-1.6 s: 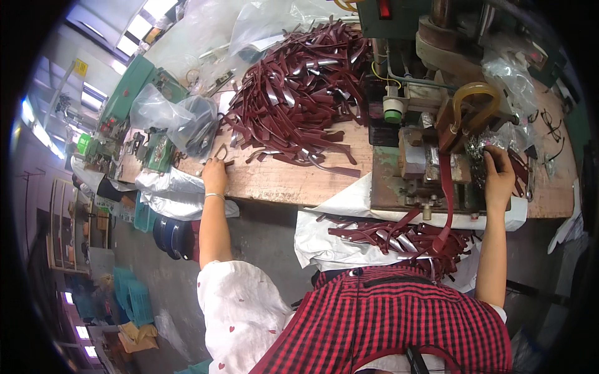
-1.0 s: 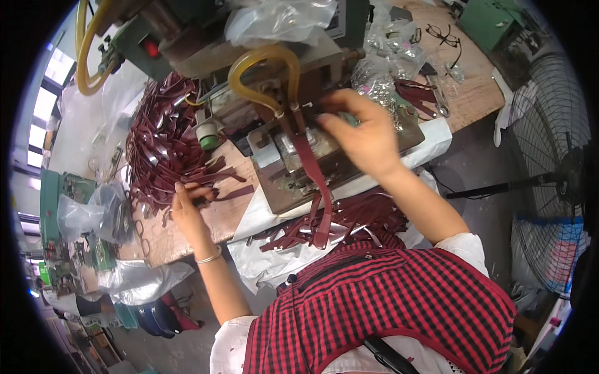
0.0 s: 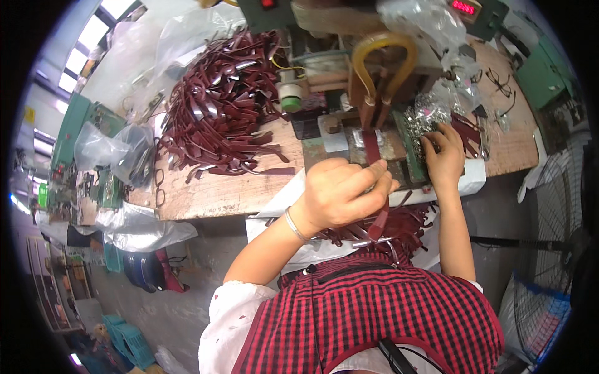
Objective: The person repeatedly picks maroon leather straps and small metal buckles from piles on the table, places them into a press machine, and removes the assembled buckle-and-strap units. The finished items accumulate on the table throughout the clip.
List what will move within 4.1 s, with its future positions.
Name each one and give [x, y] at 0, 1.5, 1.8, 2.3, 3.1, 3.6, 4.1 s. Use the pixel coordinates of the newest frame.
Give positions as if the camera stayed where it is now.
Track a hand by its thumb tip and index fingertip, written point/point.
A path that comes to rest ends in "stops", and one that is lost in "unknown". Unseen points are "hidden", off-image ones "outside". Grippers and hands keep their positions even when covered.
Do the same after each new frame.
maroon strap: [270, 172] [261, 185] [252, 160] [381, 183] stops
left hand: [389, 185]/[390, 181] [262, 168]/[264, 154] [250, 158]/[252, 148] [383, 189]/[389, 172] [283, 168]/[291, 158] [208, 137]/[203, 136] [256, 134]/[251, 134]
right hand: [428, 140]/[432, 135] [381, 128]/[388, 107] [387, 151]/[393, 110] [434, 131]/[439, 130] [448, 150]/[448, 143] [446, 140]/[446, 134] [384, 124]/[391, 105]

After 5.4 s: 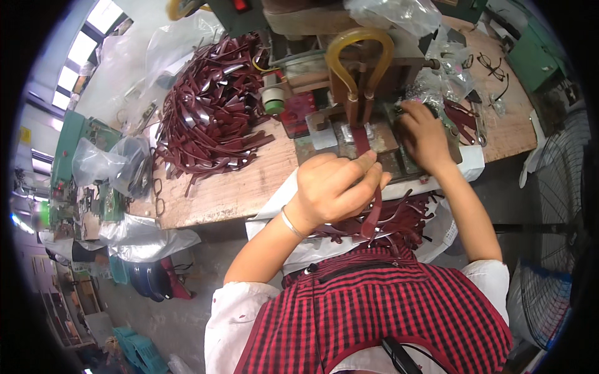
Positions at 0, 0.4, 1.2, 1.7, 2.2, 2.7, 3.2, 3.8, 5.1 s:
maroon strap: hidden hidden [239, 148] [239, 163] [367, 187] [374, 179] [371, 174] [371, 174] hidden
maroon strap: hidden hidden hidden hidden hidden hidden hidden [248, 141] [372, 180]
left hand: [376, 175]/[380, 170] [220, 156]/[221, 149] [236, 149]/[234, 146] [220, 147]/[223, 138] [371, 176]/[376, 172] [368, 173]/[375, 166] [253, 104]/[222, 85] [250, 148]/[246, 147] [376, 183]/[377, 176]
right hand: [408, 128]/[407, 116] [424, 116]/[425, 110] [372, 123]/[373, 106] [357, 122]/[361, 97] [422, 137]/[427, 127] [437, 122]/[438, 122] [419, 120]/[420, 113] [401, 125]/[401, 113] [431, 116]/[433, 114]

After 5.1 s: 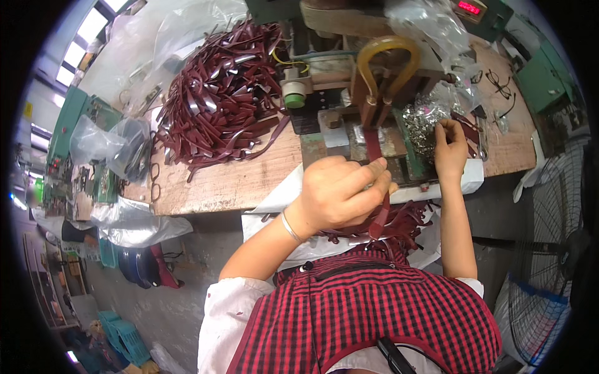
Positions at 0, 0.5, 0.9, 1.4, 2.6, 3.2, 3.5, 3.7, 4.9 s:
maroon strap: [271, 140] [277, 134] [279, 131] [266, 146] [382, 182] [380, 177] [380, 177] [380, 177] hidden
maroon strap: hidden hidden hidden hidden hidden hidden [254, 136] [263, 145] [380, 183]
left hand: [384, 186]/[387, 179] [281, 98]/[254, 78] [268, 142]/[266, 140] [266, 151]/[265, 133] [380, 190]/[384, 180] [245, 92]/[236, 87] [249, 137]/[244, 134] [262, 136]/[265, 133] [384, 190]/[392, 177]
right hand: [439, 127]/[440, 125] [423, 130]/[423, 122] [434, 138]/[435, 131] [381, 125]/[390, 103] [442, 130]/[444, 127] [439, 132]/[439, 125] [428, 141]/[428, 130] [402, 126]/[407, 108] [434, 133]/[438, 132]

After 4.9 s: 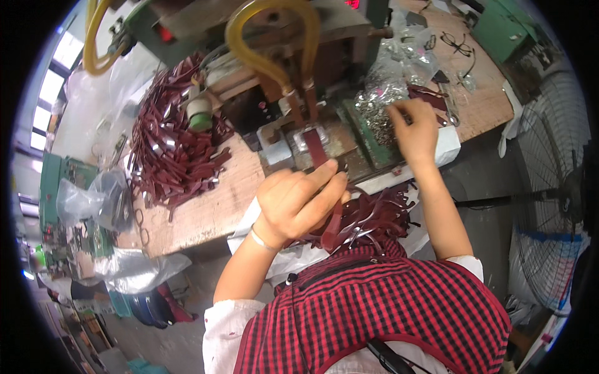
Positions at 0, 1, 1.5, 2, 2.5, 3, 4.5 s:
maroon strap: hidden hidden [221, 169] [243, 188] [188, 132] [327, 188] [342, 181]
left hand: [342, 191]/[344, 177] [190, 201]/[189, 193] [220, 172]/[219, 163] [214, 206]/[217, 181] [189, 121]/[205, 112] [351, 195]/[340, 179] [196, 185]/[195, 172]
right hand: [391, 113]/[395, 111] [401, 122]/[401, 116] [321, 125]/[328, 105] [314, 136]/[321, 105] [309, 126]/[309, 101] [388, 126]/[392, 117] [382, 124]/[381, 115]

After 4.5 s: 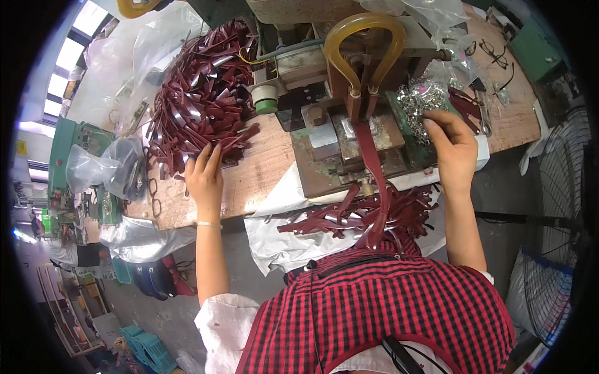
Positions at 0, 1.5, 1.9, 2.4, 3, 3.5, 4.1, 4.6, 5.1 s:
maroon strap: hidden [256, 139] [256, 139] [256, 139] [249, 147] [302, 184] [377, 177] [377, 171] [377, 171]
left hand: [219, 158]/[219, 144] [385, 182]/[393, 174] [335, 172]/[338, 161] [236, 108]/[230, 103] [243, 137]/[241, 123] [321, 176]/[314, 161] [389, 183]/[390, 172] [201, 159]/[202, 151] [211, 141]/[204, 128]
right hand: [426, 122]/[426, 113] [441, 100]/[439, 99] [444, 115]/[442, 108] [430, 112]/[429, 104] [373, 110]/[377, 92] [389, 134]/[387, 97] [433, 112]/[434, 106] [422, 122]/[424, 113] [446, 138]/[446, 129]

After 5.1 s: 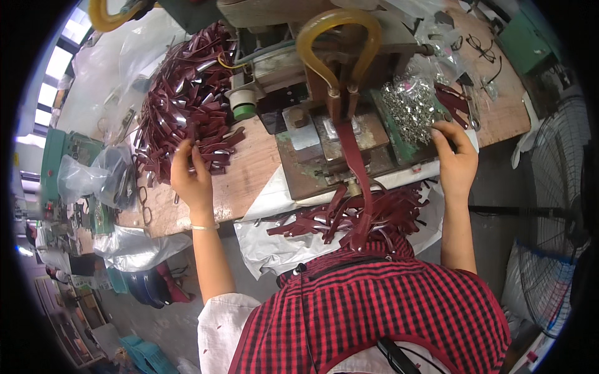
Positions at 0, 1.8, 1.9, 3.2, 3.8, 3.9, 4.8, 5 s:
maroon strap: [192, 150] [377, 160] [377, 160] hidden hidden hidden hidden hidden
maroon strap: hidden hidden hidden [322, 179] [360, 177] stops
left hand: [196, 147]/[188, 134] [263, 108]/[218, 88] [245, 106]/[201, 90] [333, 175]/[332, 170] [363, 169]/[368, 166] [357, 174]/[365, 166] [209, 141]/[207, 132] [230, 131]/[228, 121]
right hand: [432, 133]/[432, 125] [410, 100]/[409, 96] [412, 101]/[411, 96] [372, 134]/[374, 88] [404, 114]/[413, 107] [403, 114]/[411, 109] [416, 113]/[415, 103] [393, 112]/[389, 98]

